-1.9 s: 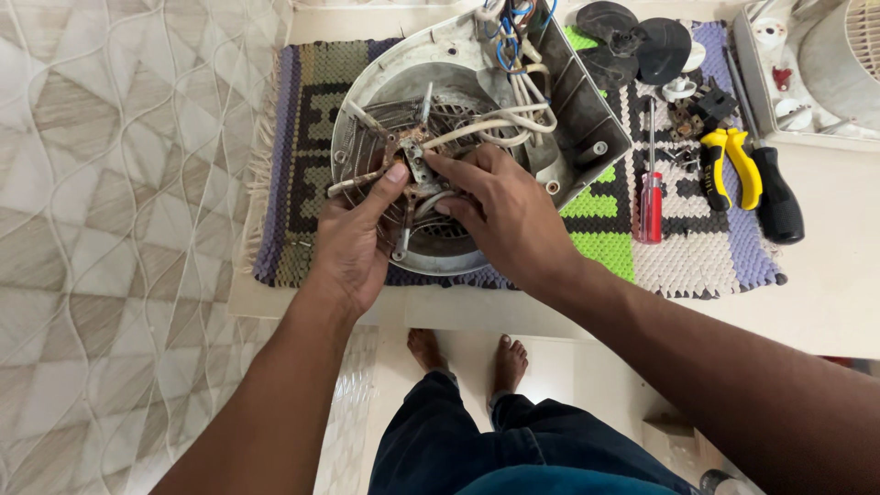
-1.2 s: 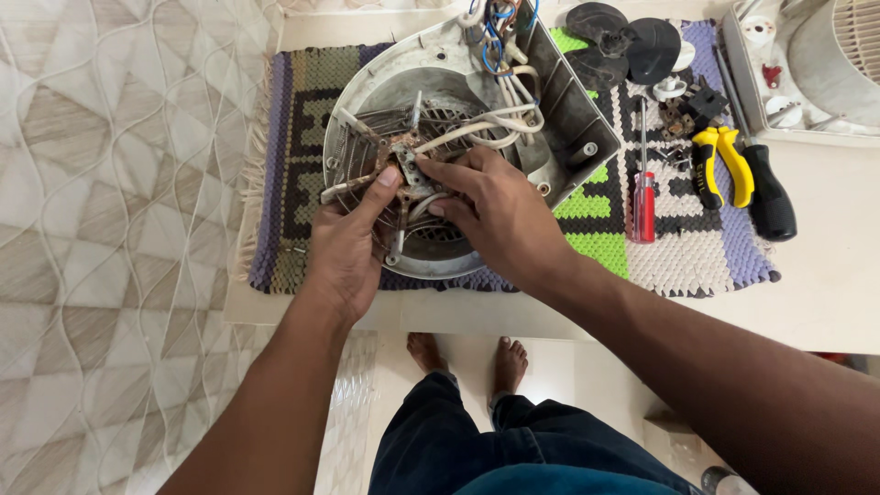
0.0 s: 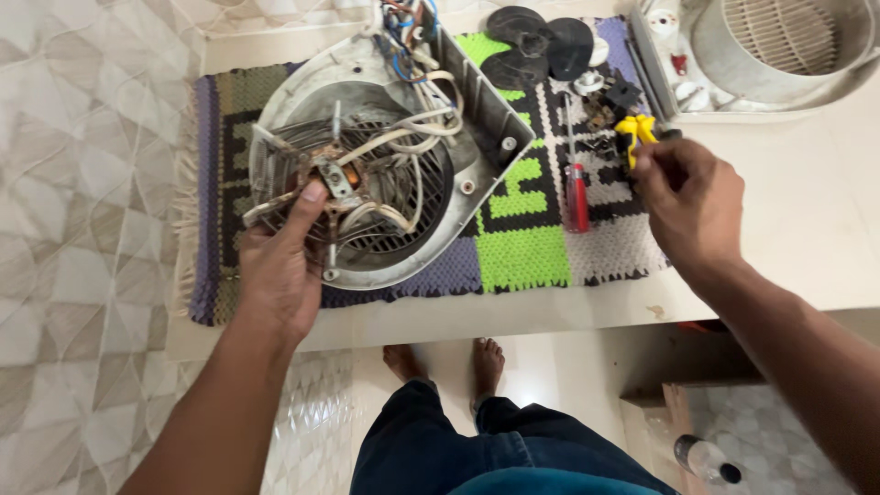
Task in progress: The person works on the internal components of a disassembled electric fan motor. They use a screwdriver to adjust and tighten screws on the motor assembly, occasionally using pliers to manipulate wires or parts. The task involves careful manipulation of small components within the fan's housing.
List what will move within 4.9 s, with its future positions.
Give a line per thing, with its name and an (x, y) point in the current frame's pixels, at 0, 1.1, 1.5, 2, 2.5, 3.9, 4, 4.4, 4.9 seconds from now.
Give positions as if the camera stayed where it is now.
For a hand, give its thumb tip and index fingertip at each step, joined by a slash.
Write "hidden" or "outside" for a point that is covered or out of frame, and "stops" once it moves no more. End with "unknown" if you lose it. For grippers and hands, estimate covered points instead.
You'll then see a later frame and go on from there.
left hand: (317, 193)/(305, 176) (325, 193)/(324, 181) (323, 191)/(327, 180) (322, 192)/(325, 175) (324, 194)/(325, 173) (328, 194)/(332, 183) stops
right hand: (638, 153)/(636, 151) (407, 129)/(403, 122) (372, 160)/(378, 149) (390, 180)/(396, 181) (378, 175)/(384, 164) (340, 167)/(351, 160) (340, 169)/(353, 160) (335, 168)/(346, 157) (343, 167)/(351, 159)

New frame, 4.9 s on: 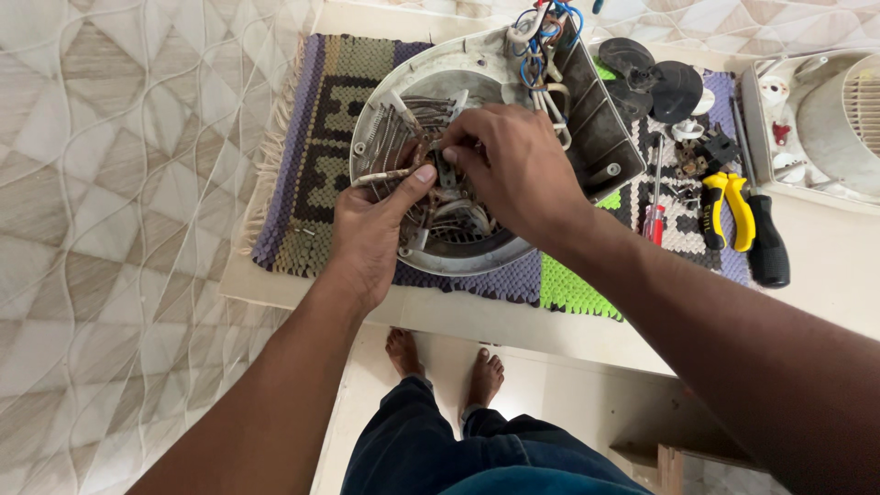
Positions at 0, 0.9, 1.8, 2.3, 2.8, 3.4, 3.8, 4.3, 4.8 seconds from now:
red-handled screwdriver: (655, 216) (655, 216) (655, 216) (655, 216) (655, 216) (655, 216) (684, 219) (668, 218) (571, 219)
left hand: (429, 173)/(429, 162) (428, 169)/(426, 160) (430, 174)/(428, 162) (430, 173)/(428, 158) (433, 174)/(431, 158) (426, 174)/(423, 155) (422, 165)/(413, 139) (433, 178)/(425, 151) (439, 179)/(430, 153)
right hand: (449, 150)/(456, 145) (454, 159)/(454, 146) (443, 145)/(463, 144) (453, 155)/(458, 135) (439, 141)/(459, 148) (652, 187)/(684, 172) (674, 227)/(682, 219) (670, 216)/(644, 180) (610, 216)/(591, 173)

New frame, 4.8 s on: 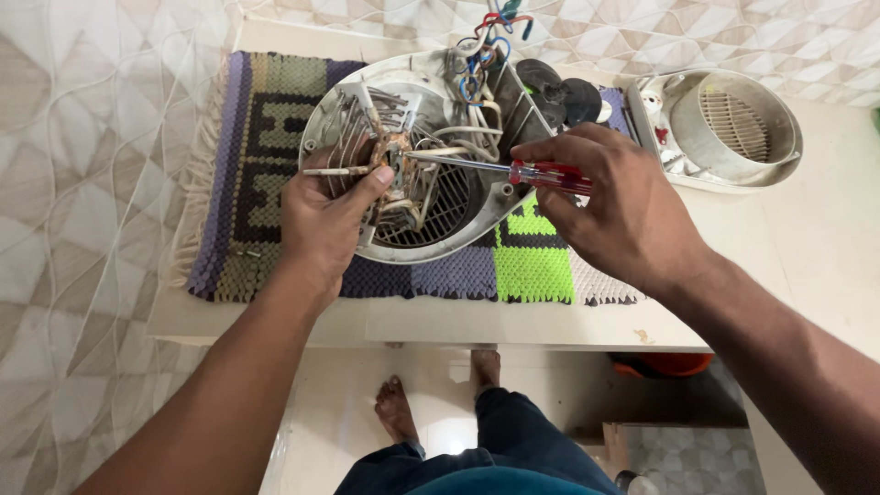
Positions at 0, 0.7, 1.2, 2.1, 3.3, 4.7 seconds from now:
red-handled screwdriver: (525, 172) (522, 174) (520, 170) (537, 138) (537, 144) (539, 153)
right hand: (545, 190)/(524, 156) (543, 186)/(520, 155) (539, 171)/(539, 127) (577, 141)/(572, 110) (602, 95)/(578, 153) (599, 126)/(585, 160)

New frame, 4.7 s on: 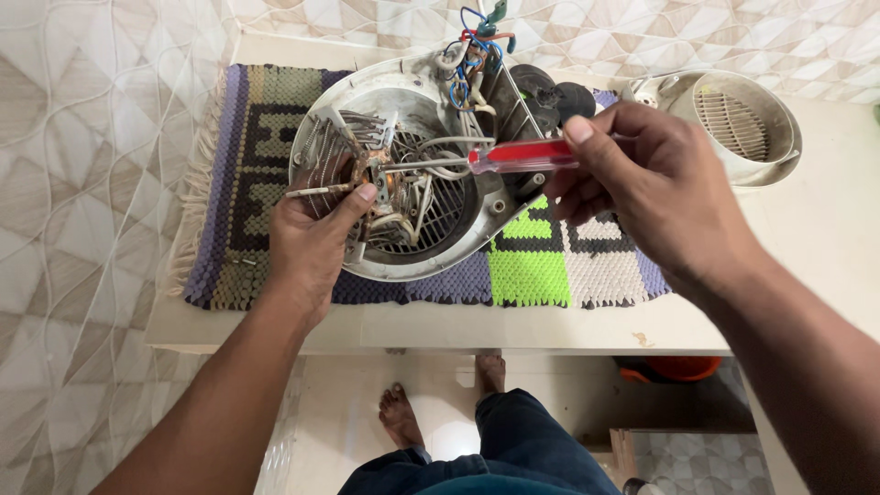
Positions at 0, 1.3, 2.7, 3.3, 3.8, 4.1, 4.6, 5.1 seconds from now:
red-handled screwdriver: (495, 158) (495, 148) (498, 140) (502, 152) (500, 142) (496, 145) (501, 167) (498, 164)
right hand: (577, 129)/(567, 163) (577, 154)/(570, 117) (560, 135)/(558, 110) (563, 142)/(583, 132) (555, 135)/(547, 126) (559, 138)/(558, 123) (563, 148)/(566, 176) (570, 135)/(579, 199)

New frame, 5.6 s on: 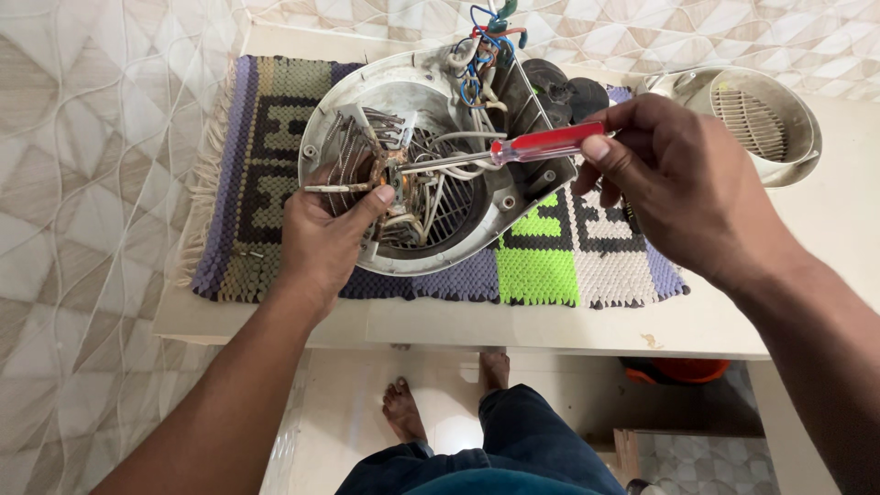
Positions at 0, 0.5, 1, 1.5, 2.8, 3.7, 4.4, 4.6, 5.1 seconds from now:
fan motor and heating coil assembly: (385, 176) (385, 177) (385, 179) (386, 178) (392, 170) (367, 186) (377, 181) stops
red-handled screwdriver: (514, 150) (516, 152) (518, 170) (514, 168) (509, 205) (627, 248) (653, 167) (559, 129) (422, 171)
left hand: (388, 192)/(380, 166) (392, 195)/(379, 166) (392, 195)/(379, 168) (390, 194)/(376, 167) (396, 186)/(380, 161) (354, 196)/(333, 230) (374, 178)/(363, 164) (373, 178)/(360, 180) (387, 177)/(365, 168)
right hand: (587, 137)/(591, 144) (589, 151)/(587, 134) (595, 135)/(585, 174) (590, 145)/(602, 192) (524, 182)/(511, 230) (606, 263)/(612, 258) (605, 175)/(611, 168) (518, 143)/(516, 136) (412, 191)/(422, 174)

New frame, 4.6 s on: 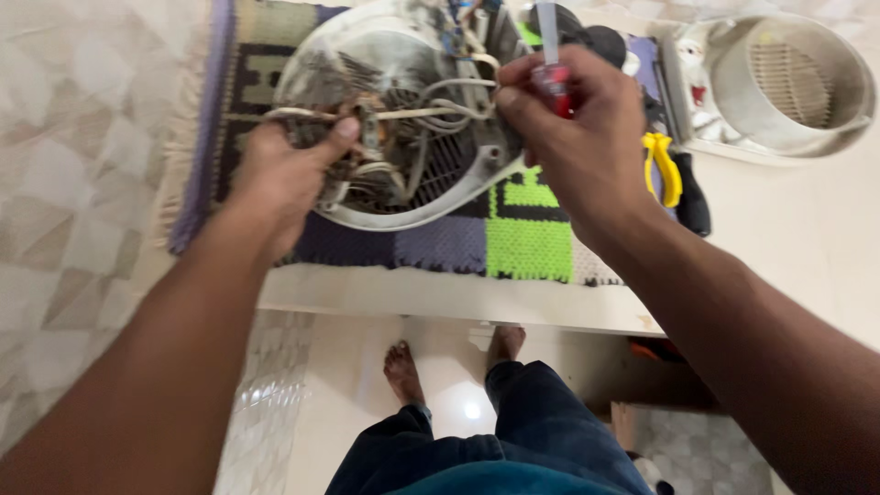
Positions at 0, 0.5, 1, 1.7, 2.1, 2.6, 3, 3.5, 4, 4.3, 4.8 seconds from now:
fan motor and heating coil assembly: (360, 138) (358, 138) (359, 135) (365, 125) stops
red-handled screwdriver: (554, 80) (405, 125) (401, 124) (413, 129) stops
left hand: (351, 132)/(340, 134) (365, 131)/(345, 120) (368, 135)/(351, 131) (371, 129)/(363, 125) (375, 128)/(367, 130) stops
right hand: (506, 96)/(505, 87) (394, 148)/(406, 129) (385, 148)/(396, 135) (395, 147)/(399, 134) (393, 143)/(406, 133) (389, 140)/(412, 136) (384, 137)/(410, 131) (398, 150)/(408, 133) (399, 145)/(411, 135) (400, 148)/(408, 131) (400, 149)/(406, 126)

